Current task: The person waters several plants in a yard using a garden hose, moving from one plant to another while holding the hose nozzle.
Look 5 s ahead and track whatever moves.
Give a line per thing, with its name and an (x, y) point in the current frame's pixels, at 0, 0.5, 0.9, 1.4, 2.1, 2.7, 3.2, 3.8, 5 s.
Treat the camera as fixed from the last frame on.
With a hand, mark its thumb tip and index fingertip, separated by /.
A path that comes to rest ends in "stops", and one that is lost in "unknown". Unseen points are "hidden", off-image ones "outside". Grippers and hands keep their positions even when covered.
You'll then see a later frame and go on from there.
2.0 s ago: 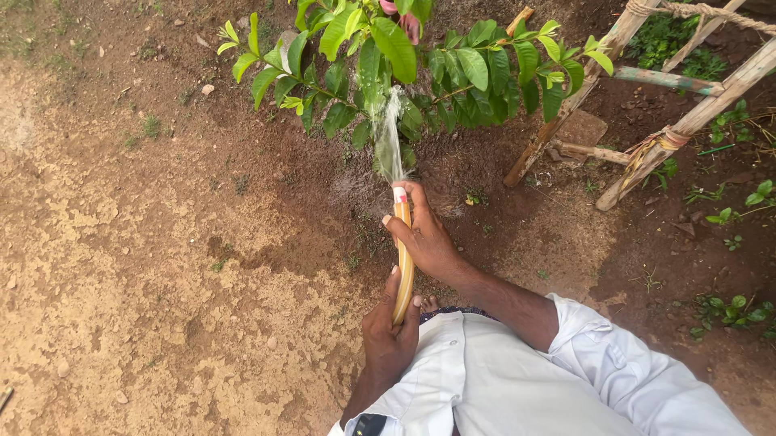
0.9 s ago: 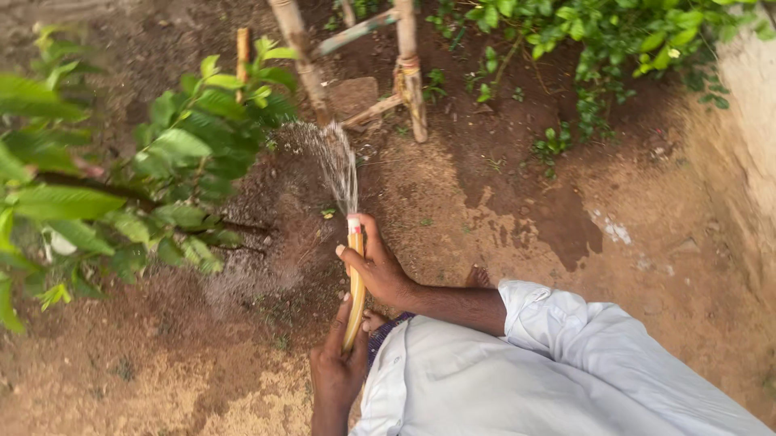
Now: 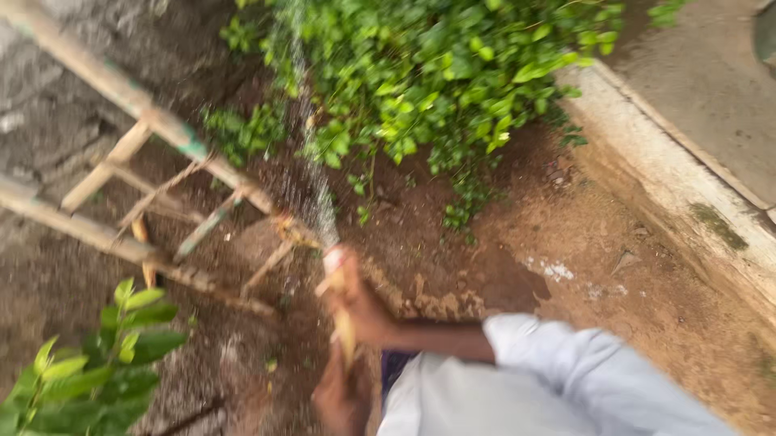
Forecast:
yellow garden hose: (343, 317) (358, 213) (411, 144) (500, 47) outside outside outside (553, 7) (554, 13)
left hand: (359, 357)/(335, 337) (374, 253)/(352, 231) (420, 194)/(400, 168) (506, 108)/(489, 77) (535, 26)/outside outside outside (611, 58)/(600, 55) outside
right hand: (320, 288)/(326, 253) (336, 180)/(340, 143) (390, 108)/(389, 77) (494, 17)/outside outside outside outside outside outside

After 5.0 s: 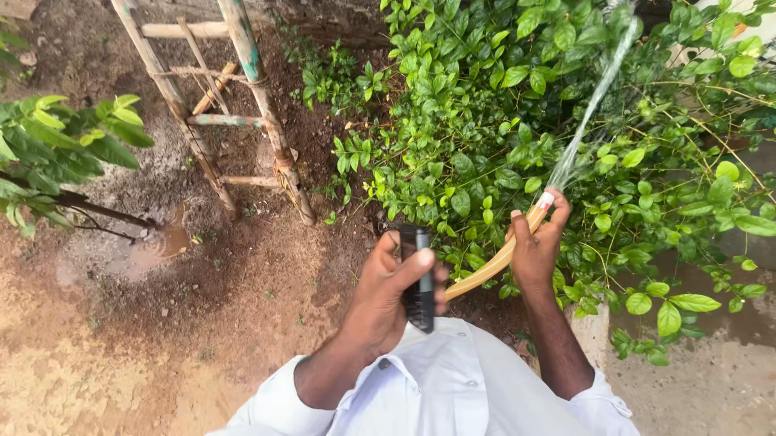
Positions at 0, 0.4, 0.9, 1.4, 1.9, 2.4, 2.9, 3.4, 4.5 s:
yellow garden hose: (497, 262) (514, 242) (530, 219) (512, 232) (482, 254) (474, 250) (465, 239) (415, 251) (397, 217)
black keypad mobile phone: (417, 279) (466, 292) (481, 292) (472, 298) (389, 370) (382, 405) hidden hidden hidden
left hand: (426, 254)/(417, 244) (445, 271)/(468, 252) (460, 281)/(481, 254) (449, 283)/(474, 258) (424, 393)/(426, 381) (364, 427)/(386, 404) (451, 281)/(440, 265) (403, 299)/(392, 282) (403, 264)/(384, 231)
right hand: (517, 214)/(548, 191) (520, 210)/(552, 187) (520, 208)/(551, 185) (522, 196)/(554, 173) (509, 195)/(540, 172) (495, 194)/(523, 169) (478, 192)/(503, 167) (422, 199)/(438, 181) (373, 172)/(377, 146)

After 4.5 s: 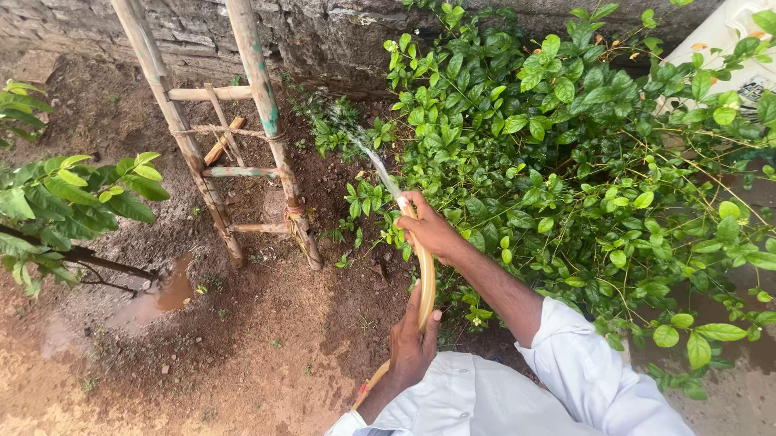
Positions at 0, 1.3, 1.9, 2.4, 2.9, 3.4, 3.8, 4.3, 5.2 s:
yellow garden hose: (426, 266) (520, 324) (536, 311) (582, 302) (602, 319) (592, 315) (598, 247) (610, 219) (507, 269)
left hand: (435, 314)/(414, 281) (480, 358)/(486, 319) (505, 348)/(505, 311) (543, 347)/(541, 307) (543, 360)/(545, 323) (567, 359)/(563, 315) (589, 298)/(587, 256) (596, 289)/(603, 239) (509, 323)/(504, 281)
right hand: (399, 223)/(401, 198) (545, 282)/(572, 268) (552, 276)/(577, 259) (596, 260)/(623, 231) (653, 276)/(675, 249) (605, 269)/(622, 247) (596, 190)/(617, 171) (605, 150)/(623, 125) (494, 217)/(502, 196)

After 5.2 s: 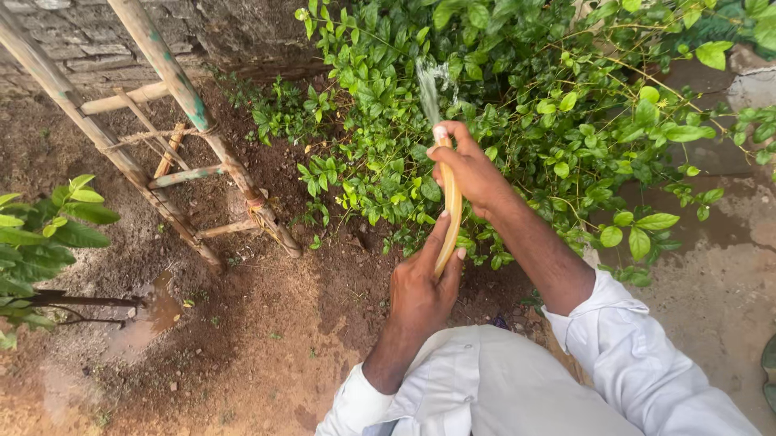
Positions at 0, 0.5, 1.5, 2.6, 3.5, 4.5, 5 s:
yellow garden hose: (452, 200) (428, 226) (484, 231) (438, 244) (505, 243) (542, 222) (550, 250)
left hand: (459, 250)/(445, 209) (431, 279)/(413, 240) (481, 289)/(474, 247) (449, 292)/(430, 258) (493, 296)/(488, 255) (528, 280)/(528, 235) (533, 301)/(538, 258)
right hand: (432, 151)/(438, 128) (411, 178)/(420, 156) (469, 178)/(485, 144) (410, 195)/(417, 154) (506, 187)/(528, 156) (547, 161)/(570, 131) (549, 204)/(573, 177)

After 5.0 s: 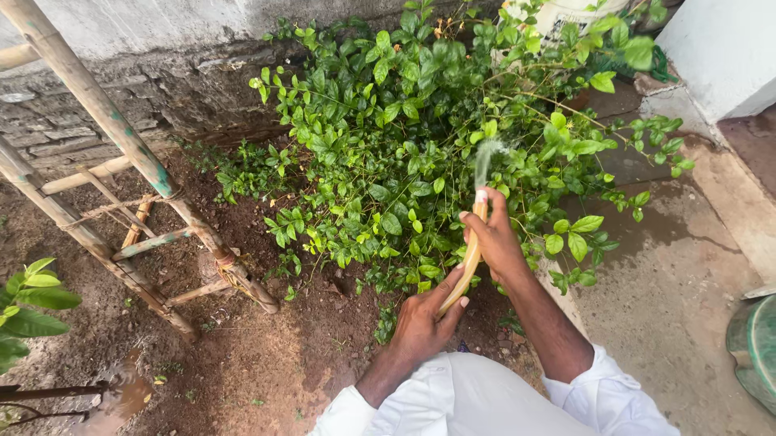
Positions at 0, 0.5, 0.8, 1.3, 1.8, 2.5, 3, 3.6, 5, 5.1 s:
yellow garden hose: (472, 254) (424, 245) (407, 252) (391, 279) (398, 299) (456, 286) (454, 269) (453, 269) (428, 239) (426, 231)
left hand: (463, 301)/(459, 262) (427, 296)/(415, 260) (415, 300)/(400, 266) (405, 324)/(384, 289) (406, 339)/(388, 305) (442, 331)/(440, 295) (446, 319)/(442, 283) (444, 318)/(438, 281) (433, 294)/(418, 259) (428, 287)/(414, 256)
right hand: (466, 216)/(482, 191) (406, 209)/(415, 172) (386, 213)/(392, 177) (365, 245)/(368, 215) (379, 263)/(382, 249) (452, 252)/(467, 225) (446, 235)/(460, 202) (443, 230)/(458, 200) (411, 195)/(428, 157) (411, 178)/(428, 143)

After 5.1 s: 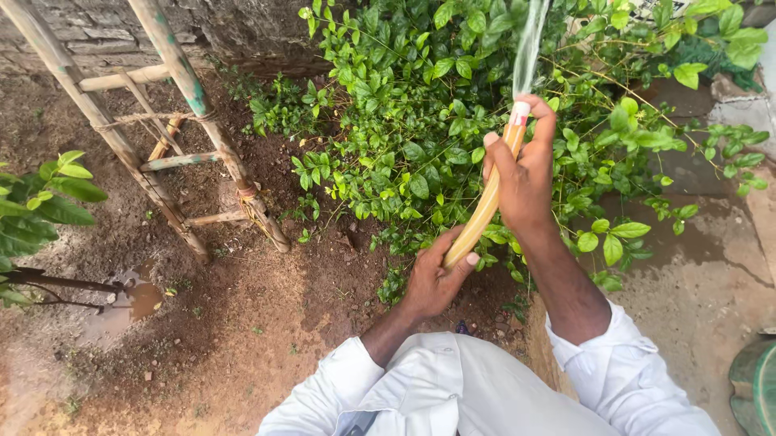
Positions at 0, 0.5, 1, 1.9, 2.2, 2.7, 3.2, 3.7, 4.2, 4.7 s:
yellow garden hose: (490, 197) (455, 218) (419, 244) (463, 232) (483, 232) (506, 228) (498, 221) (493, 222) (517, 224) (511, 228)
left hand: (476, 256)/(466, 222) (449, 277)/(436, 237) (428, 295)/(411, 258) (453, 289)/(446, 249) (469, 288)/(467, 246) (490, 285)/(492, 243) (485, 279)/(484, 239) (481, 277)/(479, 238) (495, 278)/(496, 238) (490, 284)/(491, 243)
right hand: (490, 137)/(517, 102) (440, 165)/(451, 136) (394, 201)/(397, 183) (457, 182)/(472, 153) (481, 181)/(496, 154) (498, 180)/(518, 147) (488, 175)/(505, 142) (481, 180)/(499, 143) (519, 179)/(545, 152) (507, 188)/(531, 155)

